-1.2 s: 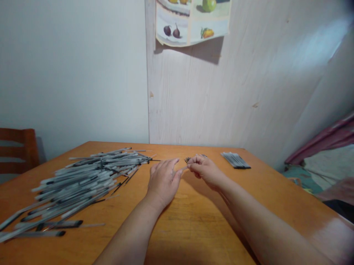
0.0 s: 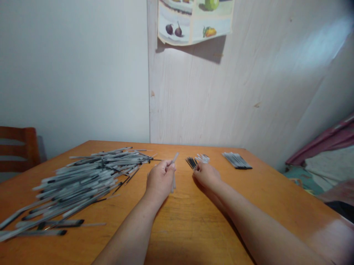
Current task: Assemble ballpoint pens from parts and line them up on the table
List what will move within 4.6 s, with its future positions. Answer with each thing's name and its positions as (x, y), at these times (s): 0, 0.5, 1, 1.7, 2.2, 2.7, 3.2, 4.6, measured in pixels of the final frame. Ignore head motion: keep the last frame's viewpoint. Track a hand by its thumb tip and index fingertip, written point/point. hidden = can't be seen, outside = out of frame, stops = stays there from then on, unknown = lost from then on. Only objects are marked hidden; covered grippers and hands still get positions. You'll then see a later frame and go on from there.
black ink refill: hidden hidden hidden hidden hidden (191, 165) (184, 161) (204, 143)
right hand: (197, 173)/(196, 174) (197, 172)/(197, 174) (197, 174)/(197, 175) (197, 177)/(197, 177) (197, 178)/(197, 177) (198, 174)/(198, 175) (192, 170)/(193, 175) (219, 140)/(223, 143)

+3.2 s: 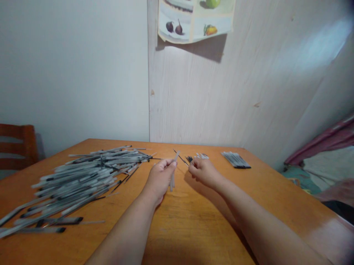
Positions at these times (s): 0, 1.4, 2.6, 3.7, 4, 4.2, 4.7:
translucent pen barrel: hidden (177, 165) (181, 170) (183, 175) stops
black ink refill: (183, 160) (204, 142) (205, 154) hidden hidden hidden hidden
right hand: (191, 169)/(193, 174) (219, 139)/(223, 142) (216, 148)/(219, 151) (193, 159)/(193, 164) (196, 162)/(189, 160) (197, 162)/(188, 158) (200, 161)/(192, 157)

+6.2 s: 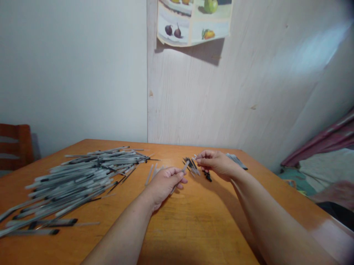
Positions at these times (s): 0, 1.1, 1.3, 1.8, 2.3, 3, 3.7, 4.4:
right hand: (198, 163)/(198, 163) (196, 165)/(195, 163) (196, 166)/(195, 164) (197, 167)/(195, 165) (195, 167)/(194, 166) (194, 164)/(195, 168) (192, 162)/(196, 168) (189, 160)/(202, 170)

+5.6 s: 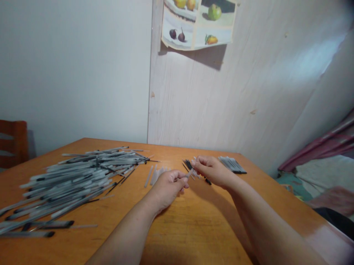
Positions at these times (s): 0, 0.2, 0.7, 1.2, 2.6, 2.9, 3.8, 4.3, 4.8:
translucent pen barrel: (187, 176) (187, 177) (187, 176) (187, 175) (187, 175) (186, 175) (185, 174) (174, 172) (170, 170)
small black pen end plug: hidden hidden (194, 163) hidden (193, 165) (193, 164) (191, 163) (176, 155) (168, 153)
left hand: (188, 180)/(188, 184) (188, 182)/(189, 186) (188, 178)/(189, 183) (189, 178)/(189, 185) (188, 177)/(190, 184) (188, 178)/(188, 184) (189, 180)/(186, 182) (179, 169)/(178, 171) (175, 166)/(173, 168)
right hand: (191, 163)/(199, 173) (190, 164)/(202, 173) (196, 159)/(196, 167) (194, 164)/(196, 169) (196, 165)/(196, 168) (194, 164)/(196, 168) (191, 165)/(194, 168) (212, 155)/(212, 158) (201, 163)/(199, 164)

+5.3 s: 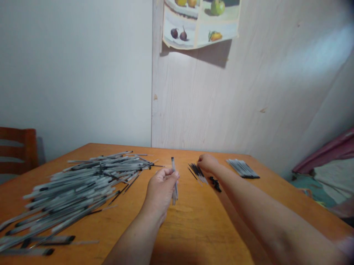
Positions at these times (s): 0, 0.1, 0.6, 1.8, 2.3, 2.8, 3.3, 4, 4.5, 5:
small black pen end plug: (173, 158) (173, 158) (173, 159) (173, 158) (163, 160) (158, 163) (163, 164) (167, 164) (165, 166) (164, 166)
clear plastic pen tip: hidden hidden hidden hidden (200, 185) (192, 195) (194, 197) (194, 195) (195, 193) (197, 191)
left hand: (180, 173)/(178, 174) (180, 173)/(178, 174) (181, 172)/(178, 173) (180, 172)/(179, 174) (176, 170)/(174, 172) (173, 170)/(172, 173) (177, 172)/(175, 175) (182, 174)/(179, 177) stops
right hand: (200, 165)/(200, 165) (200, 165)/(200, 165) (201, 165)/(201, 164) (205, 167)/(203, 166) (202, 186)/(204, 188) (192, 197)/(192, 197) (191, 197)/(191, 198) (193, 193)/(193, 197) (195, 191)/(195, 193) (197, 190)/(197, 193)

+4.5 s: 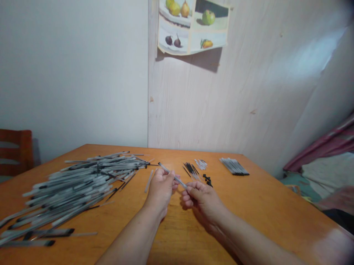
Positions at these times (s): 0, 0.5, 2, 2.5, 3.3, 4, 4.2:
translucent pen barrel: (173, 176) (174, 176) (176, 174) (179, 175) (189, 182) (187, 172) (192, 168)
small black pen end plug: (159, 164) (159, 164) (162, 160) (178, 157) hidden hidden hidden
clear plastic pen tip: (187, 188) (189, 187) (190, 186) (181, 196) (177, 179) (174, 167) (179, 160)
left hand: (176, 170)/(173, 174) (177, 170)/(174, 173) (180, 171)/(177, 174) (184, 175)/(183, 171) (183, 183)/(188, 181) (173, 180)/(175, 169) (176, 182)/(180, 177)
right hand: (187, 187)/(187, 189) (188, 186)/(189, 189) (188, 185)/(188, 189) (198, 176)/(198, 182) (199, 179)/(202, 187) (201, 178)/(205, 184) (204, 175)/(208, 181)

